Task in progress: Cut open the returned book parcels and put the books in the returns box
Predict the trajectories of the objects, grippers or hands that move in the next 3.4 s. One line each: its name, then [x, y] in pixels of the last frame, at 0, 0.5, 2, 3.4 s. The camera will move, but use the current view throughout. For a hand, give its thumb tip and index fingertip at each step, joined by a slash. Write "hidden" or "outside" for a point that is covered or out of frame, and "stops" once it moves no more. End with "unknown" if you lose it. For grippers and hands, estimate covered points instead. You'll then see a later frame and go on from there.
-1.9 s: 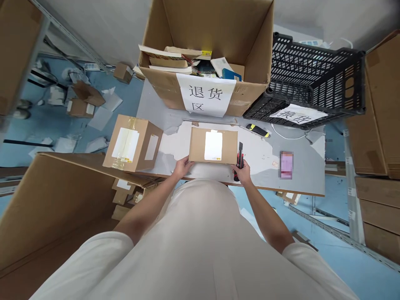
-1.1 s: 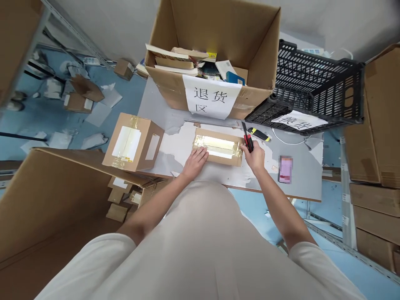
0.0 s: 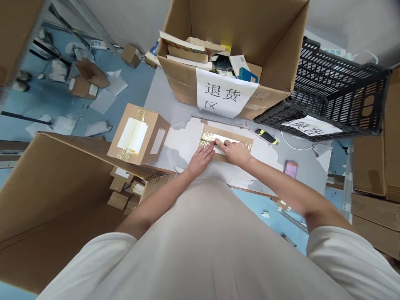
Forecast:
red and black utility knife: [216, 144] [222, 146] [258, 170] [257, 175]
right hand: [224, 149]/[214, 140] [231, 150]/[222, 143] [259, 169]/[262, 159] [259, 176]/[256, 163]

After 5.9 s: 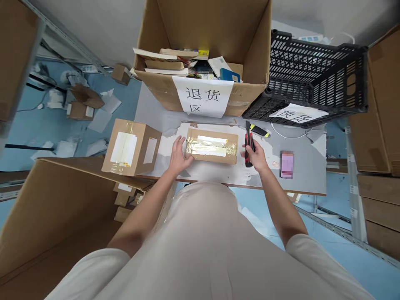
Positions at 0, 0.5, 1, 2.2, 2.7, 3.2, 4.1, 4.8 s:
small cardboard parcel: [212, 146] [214, 147] [214, 147] [214, 147] [214, 147] [214, 142] [213, 149] [221, 153]
red and black utility knife: [249, 146] [249, 163] [247, 167] [250, 170] [245, 168] [245, 178] stops
left hand: [194, 156]/[188, 139] [208, 164]/[204, 136] [209, 164]/[204, 137] [209, 160]/[204, 139] [203, 169]/[206, 155] [202, 174]/[205, 158] [189, 148]/[199, 139] [201, 164]/[195, 135]
right hand: [245, 146]/[248, 136] [246, 163]/[251, 151] [247, 170]/[245, 155] [250, 177]/[256, 165] [242, 158]/[250, 147] unknown

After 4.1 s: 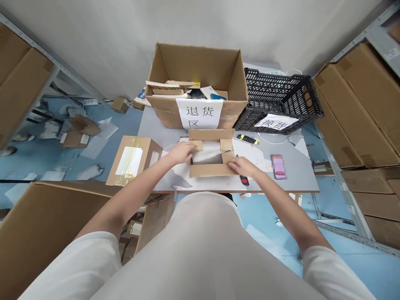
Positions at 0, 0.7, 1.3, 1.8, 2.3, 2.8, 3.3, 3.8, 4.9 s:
small cardboard parcel: [211, 153] [218, 157] [216, 156] [217, 155] [219, 156] [221, 157] [225, 155] [225, 147] [225, 147]
yellow cartoon-cover book: hidden hidden hidden hidden hidden [218, 156] hidden hidden [186, 150]
white foam wrapping sheet: [209, 153] [209, 153] [209, 153] [211, 155] [212, 156] [215, 154] hidden hidden [180, 153]
left hand: [190, 154]/[198, 147] [202, 169]/[195, 144] [207, 176]/[198, 148] [207, 175]/[197, 147] unknown
right hand: [230, 164]/[224, 164] [237, 154]/[233, 145] [220, 162]/[222, 157] [220, 165]/[224, 149] [214, 159]/[228, 149] [224, 154]/[227, 150] unknown

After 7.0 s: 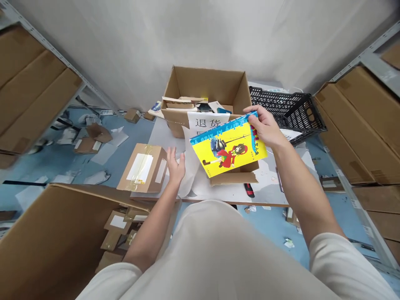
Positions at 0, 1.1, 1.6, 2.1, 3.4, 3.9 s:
yellow cartoon-cover book: [229, 146] [236, 154] [223, 141] [227, 144] [242, 139] [226, 95]
left hand: [185, 155]/[179, 148] [207, 168]/[214, 169] [197, 164]/[206, 158] [206, 167]/[204, 161] [218, 158]/[219, 157] [194, 166]/[193, 164]
right hand: [246, 117]/[243, 114] [249, 126]/[238, 117] [243, 124]/[240, 120] [252, 122]/[248, 119] [261, 114]/[252, 117] [248, 99]/[245, 96]

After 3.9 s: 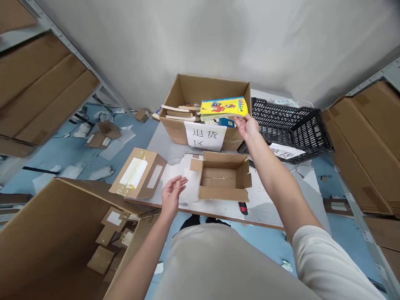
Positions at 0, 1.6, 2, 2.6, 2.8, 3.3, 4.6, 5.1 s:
small cardboard parcel: [223, 177] [225, 176] [226, 171] [287, 214] [296, 243] outside [250, 268] [250, 268]
white foam wrapping sheet: [184, 179] hidden [186, 168] [233, 166] [246, 187] [270, 232] [244, 242] [244, 242]
right hand: [246, 115]/[243, 110] [241, 195]/[243, 187] [237, 204]/[242, 194] unknown

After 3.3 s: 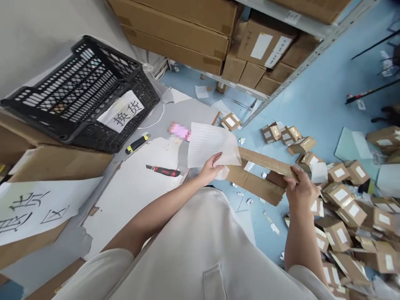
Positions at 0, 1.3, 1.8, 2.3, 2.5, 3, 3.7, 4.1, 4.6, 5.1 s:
small cardboard parcel: [259, 175] [226, 175] stops
white foam wrapping sheet: [211, 148] [217, 167] [217, 167] hidden hidden hidden hidden hidden hidden hidden
taped cardboard parcel with white labels: outside outside outside outside outside [96, 235] [133, 209] [128, 205] [129, 207] [138, 204]
left hand: [226, 166]/[223, 154] [147, 231]/[146, 232] outside/[112, 297] outside outside [80, 280]/[77, 271] [128, 245]/[109, 240] [118, 244]/[121, 236] [105, 239]/[120, 238] unknown
right hand: [283, 176]/[290, 166] [183, 143]/[182, 134] [143, 162]/[138, 157] outside outside [112, 222]/[116, 208] [155, 202]/[150, 188] [147, 198]/[146, 191] [133, 192]/[145, 191] [160, 197]/[148, 185]

